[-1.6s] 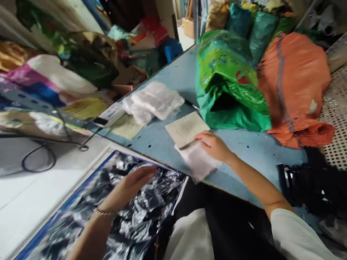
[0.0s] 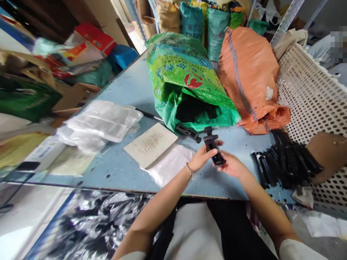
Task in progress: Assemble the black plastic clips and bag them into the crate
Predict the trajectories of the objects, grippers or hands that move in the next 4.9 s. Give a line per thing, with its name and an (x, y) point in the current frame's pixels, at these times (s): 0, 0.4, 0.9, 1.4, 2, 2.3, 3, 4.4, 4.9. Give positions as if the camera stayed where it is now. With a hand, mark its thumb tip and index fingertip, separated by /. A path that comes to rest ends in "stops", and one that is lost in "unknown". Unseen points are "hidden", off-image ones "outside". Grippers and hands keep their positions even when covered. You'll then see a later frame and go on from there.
black plastic clip: (212, 147) (218, 188) (210, 172) (225, 183) stops
black plastic clip: (188, 132) (188, 132) (188, 132) (184, 131) (206, 162) (203, 160) (208, 169) stops
black plastic clip: hidden hidden hidden hidden hidden hidden (201, 139) (206, 168) (206, 168)
left hand: (215, 148)/(217, 140) (223, 176)/(222, 176) (215, 163)/(213, 159) (210, 160)/(206, 153) (211, 160)/(210, 161) (206, 154)/(205, 153) (202, 154)/(199, 146) (202, 160)/(198, 154) (197, 150)/(199, 143)
right hand: (222, 151)/(216, 152) (224, 166)/(224, 167) (214, 189)/(219, 198) (189, 139)/(192, 134) (212, 141)/(213, 151) (208, 177)/(213, 181) (207, 148)/(208, 144) (204, 136)/(204, 140) (216, 131)/(213, 139)

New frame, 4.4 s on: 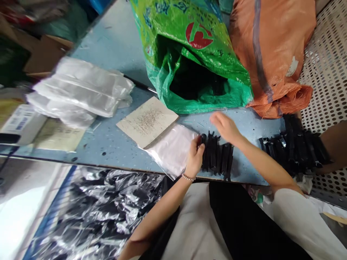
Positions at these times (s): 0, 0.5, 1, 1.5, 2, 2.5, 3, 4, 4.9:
black plastic clip: hidden (217, 110) (212, 138) (215, 145) (205, 142) (201, 150) (209, 151) hidden hidden
left hand: (206, 143)/(201, 136) (202, 133)/(204, 124) (221, 151)/(210, 131) (219, 153)/(211, 131) (210, 142)/(205, 128) (202, 147)/(199, 137) (206, 153)/(208, 139) (211, 149)/(211, 148) (185, 168)/(193, 167)
right hand: (210, 116)/(209, 120) (224, 112)/(219, 120) (212, 143)/(214, 128) (220, 144)/(222, 136) (214, 149)/(218, 147) (225, 153)/(230, 145) (206, 95)/(205, 93) (214, 138)/(216, 144) (214, 184)/(210, 173)

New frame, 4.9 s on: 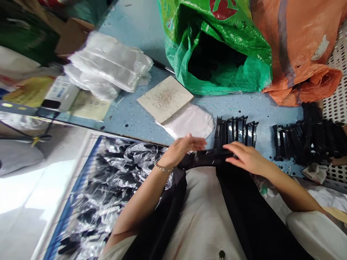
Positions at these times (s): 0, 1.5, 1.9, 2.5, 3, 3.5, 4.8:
pair of black plastic clips: hidden (207, 141) (162, 144) (28, 259) hidden hidden hidden
pair of black plastic clips: (232, 131) (232, 131) (232, 131) (232, 131) (232, 131) (222, 134) (206, 133)
small clear plastic bag: hidden (185, 131) (162, 142) (28, 259) hidden hidden hidden
small clear plastic bag: hidden hidden hidden hidden hidden (192, 123) (188, 129)
left hand: (200, 141)/(206, 144) (187, 147)/(191, 133) (174, 171)/(178, 157) (55, 231)/(57, 238) (83, 198)/(79, 199) (197, 133)/(199, 134) (177, 128)/(185, 115)
right hand: (226, 159)/(222, 150) (208, 145)/(204, 153) (185, 162)/(182, 153) (183, 160)/(184, 158) (198, 157)/(196, 153) (227, 129)/(215, 127) (202, 141)/(200, 139)

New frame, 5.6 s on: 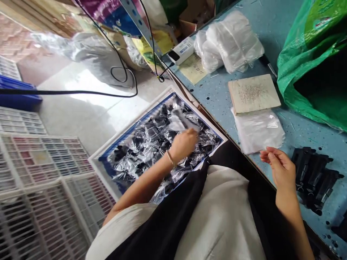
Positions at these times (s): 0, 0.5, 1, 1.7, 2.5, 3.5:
pair of black plastic clips: (303, 168) (303, 168) (303, 168) (282, 164) (270, 159) (166, 109)
small clear plastic bag: hidden hidden hidden (263, 136) (266, 136) (166, 109)
left hand: (195, 140)/(196, 139) (177, 148)/(175, 146) unknown
right hand: (269, 154)/(266, 149) (261, 151)/(259, 149) (316, 172)/(302, 159) (286, 176)/(276, 179) (267, 167)/(263, 168) (258, 154)/(255, 151)

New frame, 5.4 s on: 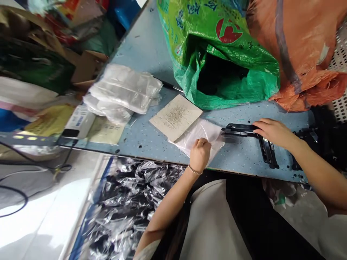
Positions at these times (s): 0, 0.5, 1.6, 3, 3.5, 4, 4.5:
pair of black plastic clips: (240, 131) (218, 151) (126, 190) hidden hidden hidden hidden
pair of black plastic clips: (268, 152) (268, 152) (268, 152) (268, 152) (266, 149) (230, 159) (234, 156)
small clear plastic bag: (205, 137) (204, 144) (126, 191) hidden hidden hidden hidden
left hand: (210, 144)/(211, 148) (196, 139)/(201, 138) (151, 189)/(157, 182) (145, 169)/(145, 172) (213, 146)/(214, 148) (206, 145)/(208, 142) (200, 144)/(205, 142)
right hand: (252, 129)/(250, 126) (229, 163)/(228, 165) (212, 150)/(210, 146) (257, 146)/(251, 143) (265, 139)/(263, 135) (238, 164)/(241, 172) (238, 164)/(233, 171)

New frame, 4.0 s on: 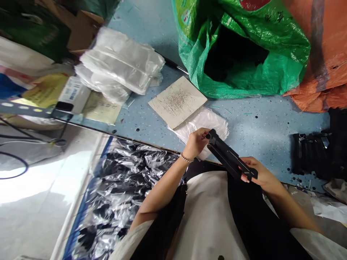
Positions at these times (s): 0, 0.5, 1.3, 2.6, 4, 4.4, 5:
pair of black plastic clips: (230, 155) (236, 153) (207, 138) (110, 140) hidden hidden hidden
small clear plastic bag: (206, 131) (208, 133) (204, 139) (109, 140) hidden hidden hidden
left hand: (207, 138)/(210, 135) (201, 136)/(207, 135) (213, 173)/(222, 164) (113, 139)/(110, 138) (125, 145)/(114, 146) (163, 150)/(157, 144) (177, 171)/(173, 164)
right hand: (239, 164)/(241, 171) (239, 163)/(233, 168) (216, 159)/(215, 155) (210, 151)/(208, 148) (208, 150)/(205, 148) stops

